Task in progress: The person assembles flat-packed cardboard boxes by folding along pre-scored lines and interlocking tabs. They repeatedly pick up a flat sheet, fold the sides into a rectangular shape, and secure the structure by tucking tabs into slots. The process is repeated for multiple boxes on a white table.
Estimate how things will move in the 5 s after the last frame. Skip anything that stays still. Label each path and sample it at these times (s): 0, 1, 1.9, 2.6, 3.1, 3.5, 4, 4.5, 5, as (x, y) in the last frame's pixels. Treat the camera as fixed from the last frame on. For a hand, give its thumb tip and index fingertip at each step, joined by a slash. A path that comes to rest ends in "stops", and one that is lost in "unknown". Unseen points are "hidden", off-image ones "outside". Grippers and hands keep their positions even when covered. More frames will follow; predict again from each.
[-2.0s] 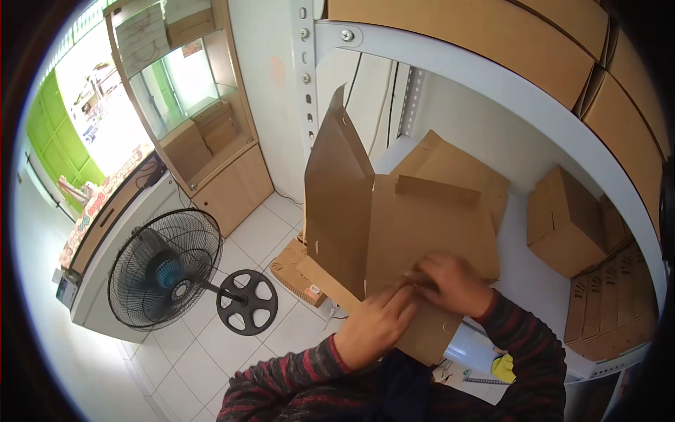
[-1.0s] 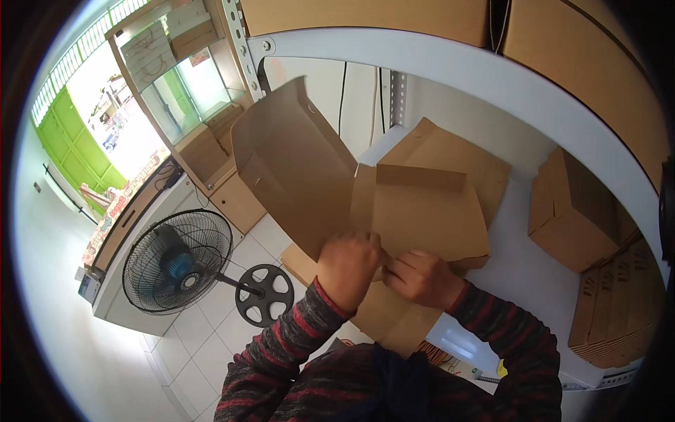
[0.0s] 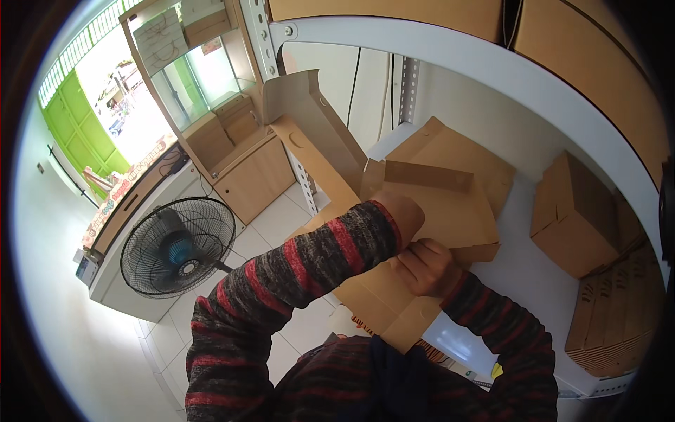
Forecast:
brown cardboard box with hinged lid: (371, 185) (373, 181) (374, 185) (374, 201) (377, 204) (380, 204) (376, 206) (380, 210) (410, 224)
left hand: (392, 245)/(390, 230) (393, 245)/(388, 234) (402, 234)/(400, 219) (345, 305)/(281, 291) (357, 260)/(354, 231) (363, 267)/(364, 239) (363, 266)/(365, 243) (331, 243)/(338, 234) (341, 234)/(350, 227)
right hand: (399, 260)/(400, 257) (401, 263)/(399, 255) (398, 255)/(401, 247) (398, 260)/(400, 255) (391, 262)/(389, 254) (393, 258)/(399, 250) (394, 261)/(399, 257) (444, 248)/(446, 207) (471, 221)/(477, 180)

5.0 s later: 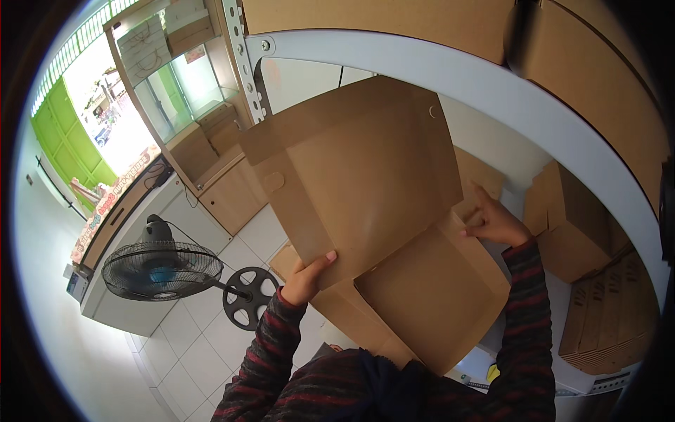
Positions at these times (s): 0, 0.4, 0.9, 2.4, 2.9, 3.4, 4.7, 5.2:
brown cardboard box with hinged lid: (399, 241) (411, 222) (413, 237) (396, 216) stops
left hand: (329, 253)/(337, 245) (349, 218)/(350, 209) (368, 297)/(352, 287) (401, 298)/(418, 282) (404, 302)/(420, 285) (413, 274)/(408, 266) (410, 271)/(411, 263) (411, 277)/(411, 269)
right hand: (460, 233)/(466, 190) (473, 210)/(474, 203) (473, 199)/(473, 204) (452, 250)/(443, 243) (453, 244)/(446, 241) (434, 268)/(435, 268) (429, 273)/(428, 270) (430, 272)/(429, 268)

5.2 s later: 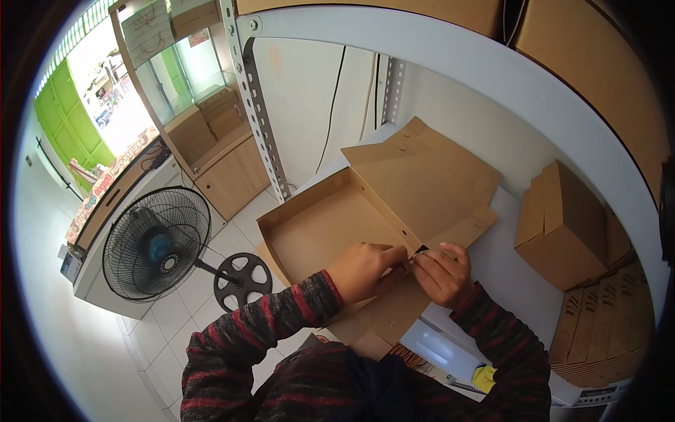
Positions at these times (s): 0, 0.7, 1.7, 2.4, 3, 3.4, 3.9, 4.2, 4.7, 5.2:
brown cardboard box with hinged lid: (382, 207) (383, 209) (381, 210) (410, 211) (400, 220) (405, 222) (412, 227) (416, 232) (413, 225) (415, 226)
left hand: (398, 271)/(398, 263) (394, 274)/(397, 267) (338, 259)/(336, 238) (303, 269)/(311, 258) (359, 279)/(378, 241) (421, 298)/(435, 288) (431, 314)/(443, 291) (475, 290)/(484, 277) (467, 277)/(471, 275) (472, 278)/(476, 276)
right hand: (417, 268)/(416, 263) (420, 257)/(417, 258) (471, 212)/(489, 193) (530, 243)/(538, 228) (440, 334)/(455, 310) (494, 333)/(501, 315) (498, 299)/(500, 296) (493, 292)/(501, 287) (460, 319)/(468, 315) (475, 312)/(478, 312)

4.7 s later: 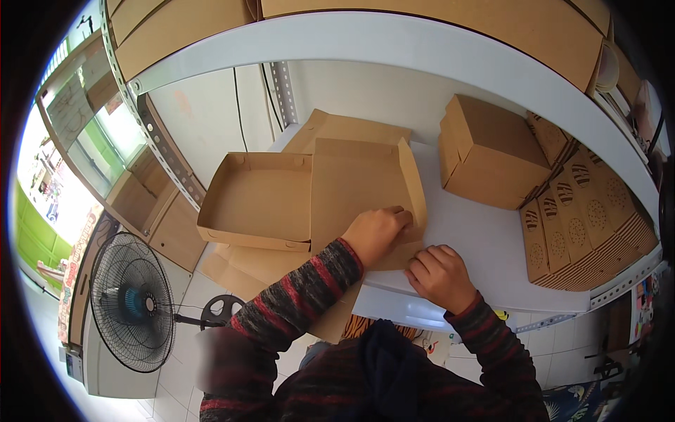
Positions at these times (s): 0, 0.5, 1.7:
left hand: (400, 232)/(403, 228) (404, 230)/(407, 228) (400, 258)/(411, 246)
right hand: (413, 274)/(417, 267) (422, 261)/(424, 260) (422, 244)/(429, 238)

